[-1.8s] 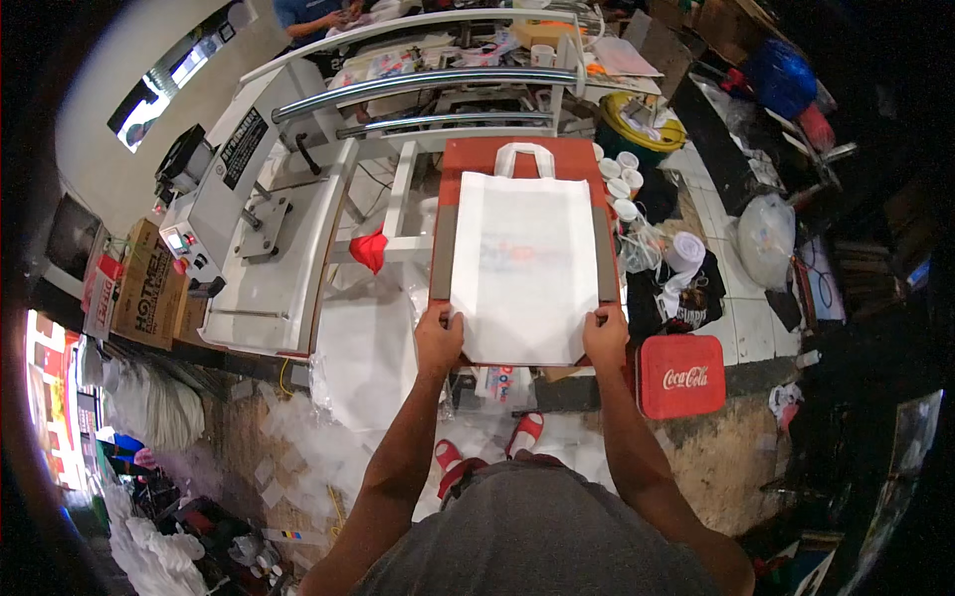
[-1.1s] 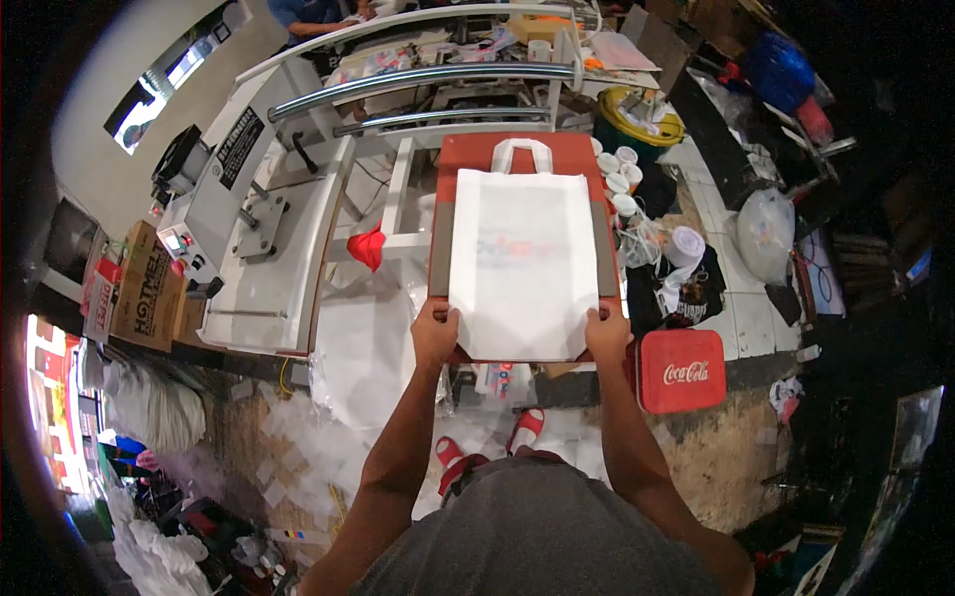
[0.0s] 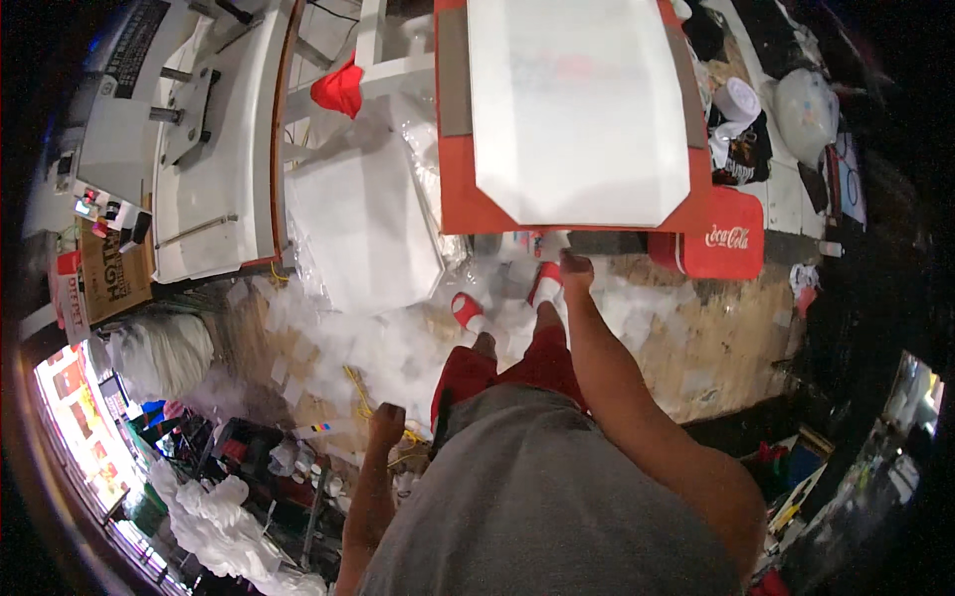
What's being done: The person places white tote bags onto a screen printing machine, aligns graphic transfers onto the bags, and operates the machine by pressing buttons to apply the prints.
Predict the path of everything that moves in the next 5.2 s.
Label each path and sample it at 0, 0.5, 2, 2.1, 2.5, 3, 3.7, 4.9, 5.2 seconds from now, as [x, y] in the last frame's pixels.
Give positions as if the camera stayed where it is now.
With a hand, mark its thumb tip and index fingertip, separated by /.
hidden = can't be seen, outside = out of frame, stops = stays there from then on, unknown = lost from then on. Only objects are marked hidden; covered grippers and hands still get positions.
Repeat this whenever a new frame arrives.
sliding heat press head: [176, 122] [176, 122] [176, 122] [176, 122] [176, 122] [176, 122] [186, 112] [447, 8] [566, 3]
left hand: [405, 403]/[399, 404] [401, 370]/[399, 371] [529, 115]/[517, 83] [533, 123]/[523, 89] [529, 121]/[519, 83] [531, 118]/[521, 79] [179, 189]/[167, 194] [397, 381]/[397, 378] [378, 329]/[377, 327]
right hand: [567, 256]/[569, 258] [592, 261]/[597, 265] [634, 133]/[651, 101] [634, 132]/[651, 102] [634, 133]/[652, 103] [639, 129]/[657, 100] [705, 255]/[716, 247] [392, 131]/[452, 119] [511, 116]/[564, 117]

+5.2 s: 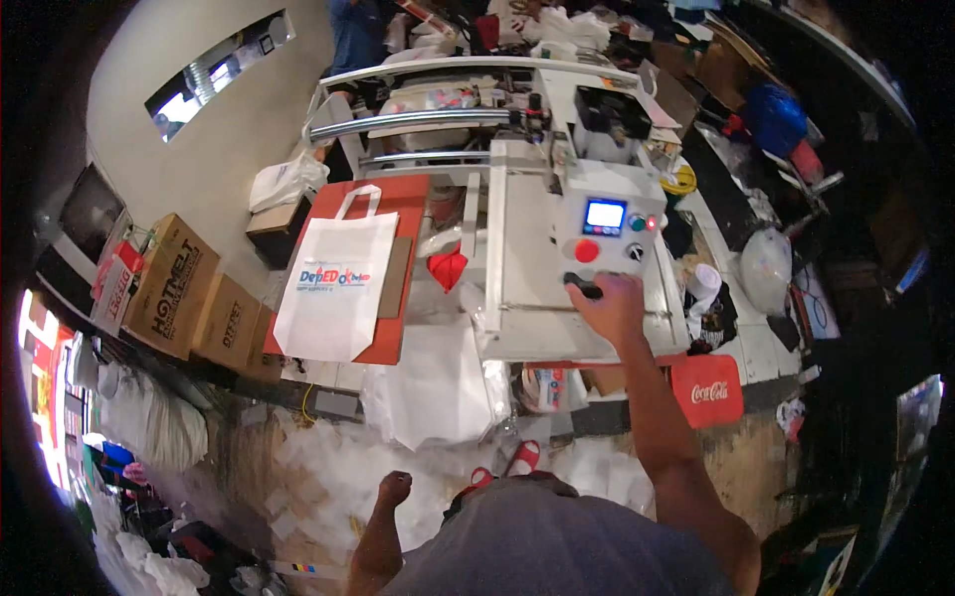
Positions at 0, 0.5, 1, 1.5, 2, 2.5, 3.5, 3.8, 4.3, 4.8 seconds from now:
sliding heat press head: [594, 231] [626, 225] [617, 233] stops
clear transfer backing film: [334, 277] [334, 277] [334, 277] [335, 278] [253, 311] [434, 502] hidden hidden hidden hidden
white tote bag: hidden hidden hidden hidden hidden [458, 397] [438, 389] [440, 422] [442, 468] [341, 166]
left hand: [408, 472]/[405, 472] [408, 460]/[404, 460] [358, 401]/[360, 403] [370, 294]/[368, 285] [233, 335]/[233, 340] [405, 501]/[401, 499] [375, 445]/[371, 449] [357, 424]/[375, 432] [368, 433]/[381, 420] [208, 226]/[197, 193]
right hand: [573, 288]/[595, 290] [615, 297]/[631, 291] [551, 317]/[559, 312] [392, 307]/[428, 286] [488, 365]/[505, 363] [480, 418]/[502, 417] [488, 412]/[495, 417] [471, 458]/[480, 447] [476, 400]/[474, 375] [347, 181]/[332, 150]

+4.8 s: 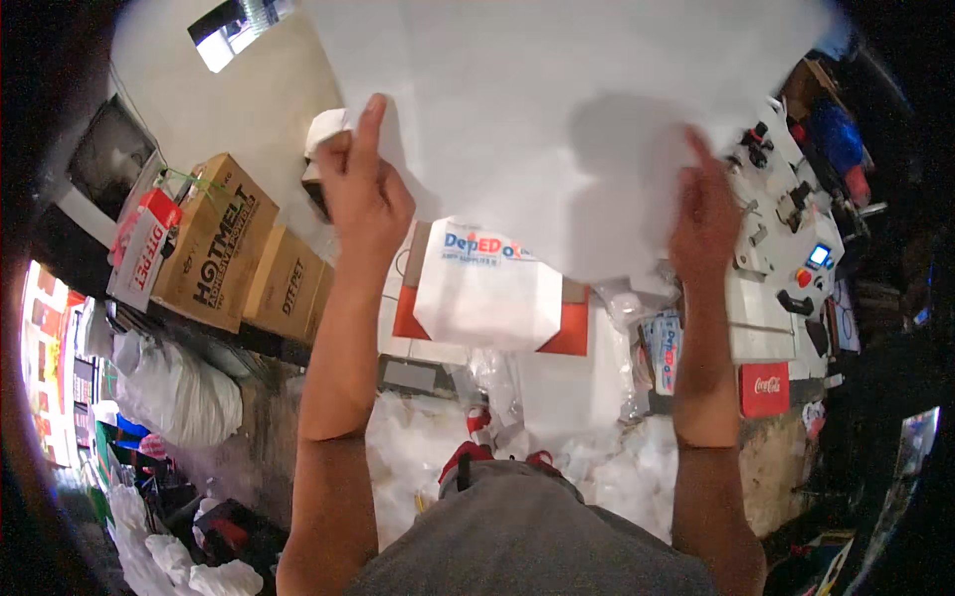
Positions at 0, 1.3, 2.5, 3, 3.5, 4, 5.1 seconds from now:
white tote bag: [552, 119] [497, 256] [497, 256] [507, 259] [497, 255] stops
left hand: [383, 159]/[384, 100] [419, 292]/[414, 282] [428, 294]/[423, 291] [426, 295]/[423, 293] [370, 452]/[361, 457] [434, 464]/[426, 465] [434, 469]/[427, 474]
right hand: [686, 168]/[686, 127] [576, 295]/[592, 282] [564, 307]/[574, 304] [578, 311]/[583, 311] [652, 397]/[654, 400] [683, 388]/[690, 386] [688, 401]/[693, 397]

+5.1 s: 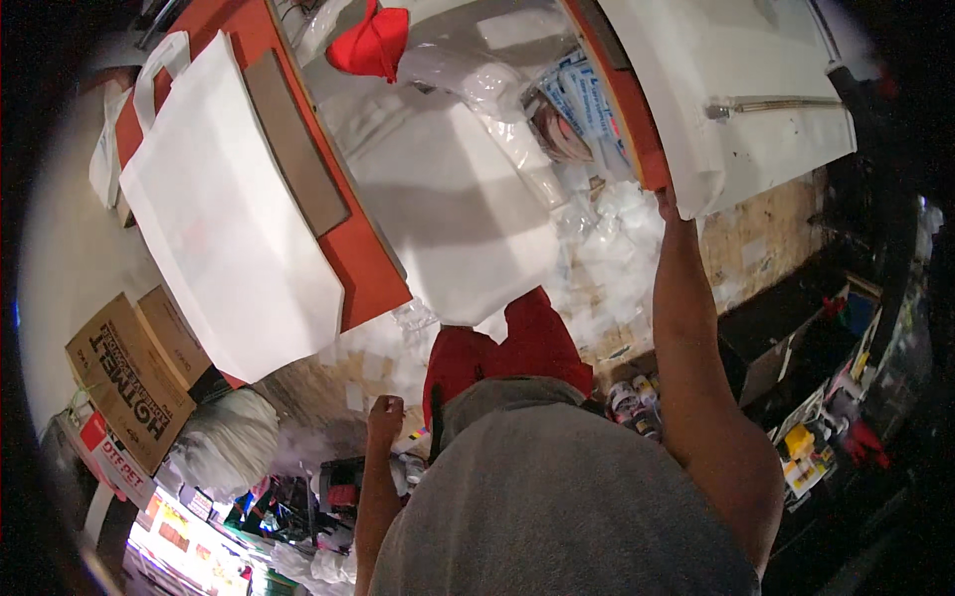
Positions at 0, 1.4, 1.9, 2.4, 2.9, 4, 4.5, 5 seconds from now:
printed logo transfer film: hidden [531, 401] [211, 256] [180, 242] [185, 235] [181, 241] stops
left hand: [396, 396]/[396, 401] [487, 382]/[474, 318] [190, 268]/[185, 257] [185, 261]/[163, 244] [218, 268]/[188, 249] [223, 298]/[190, 286] [229, 296]/[196, 281] [225, 291]/[192, 274]
right hand: [661, 170]/[667, 159] [624, 363]/[619, 354] [282, 161]/[294, 123] [280, 224]/[266, 174] [281, 223]/[267, 174] [324, 226]/[321, 168] [326, 226]/[323, 167] [300, 219]/[280, 165]

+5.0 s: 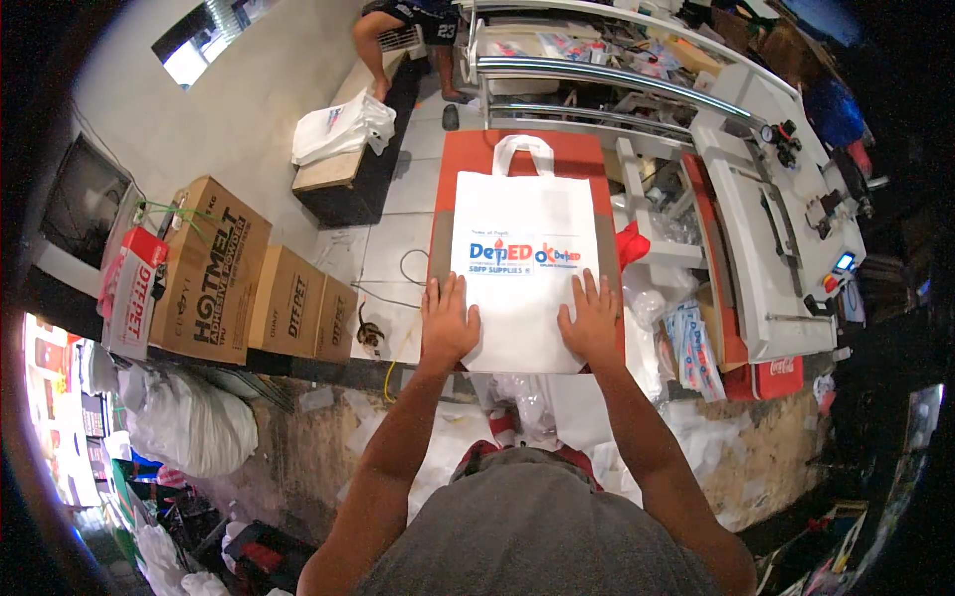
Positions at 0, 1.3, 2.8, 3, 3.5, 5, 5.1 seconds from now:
sliding heat press head: [788, 228] [777, 218] [521, 208] stops
left hand: [473, 306]/[459, 275] [424, 460]/[420, 460] [532, 537]/[533, 535] [553, 544]/[550, 548] [630, 424]/[625, 422] [630, 464]/[622, 471] [634, 473]/[627, 482]
right hand: [567, 306]/[580, 273] [791, 285]/[802, 293] [622, 346]/[621, 319] [697, 398]/[696, 387] [793, 324]/[790, 320] [724, 397]/[724, 401] [697, 416]/[698, 417]

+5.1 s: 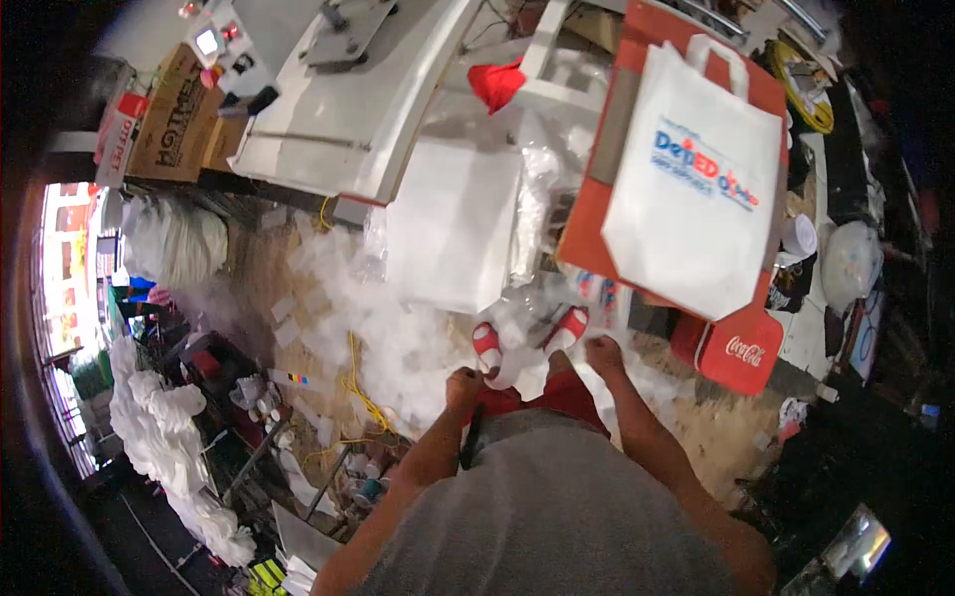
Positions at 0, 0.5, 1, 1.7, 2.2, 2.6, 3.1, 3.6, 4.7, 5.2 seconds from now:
white tote bag: [451, 223] [458, 233] [477, 319] hidden [674, 170] [669, 170] [669, 173] [665, 168] [682, 174] [682, 174]
left hand: [478, 365]/[472, 372] [416, 346]/[414, 346] [427, 342]/[422, 328] unknown
right hand: [584, 338]/[589, 341] [503, 314]/[509, 318] [524, 322]/[534, 300] unknown

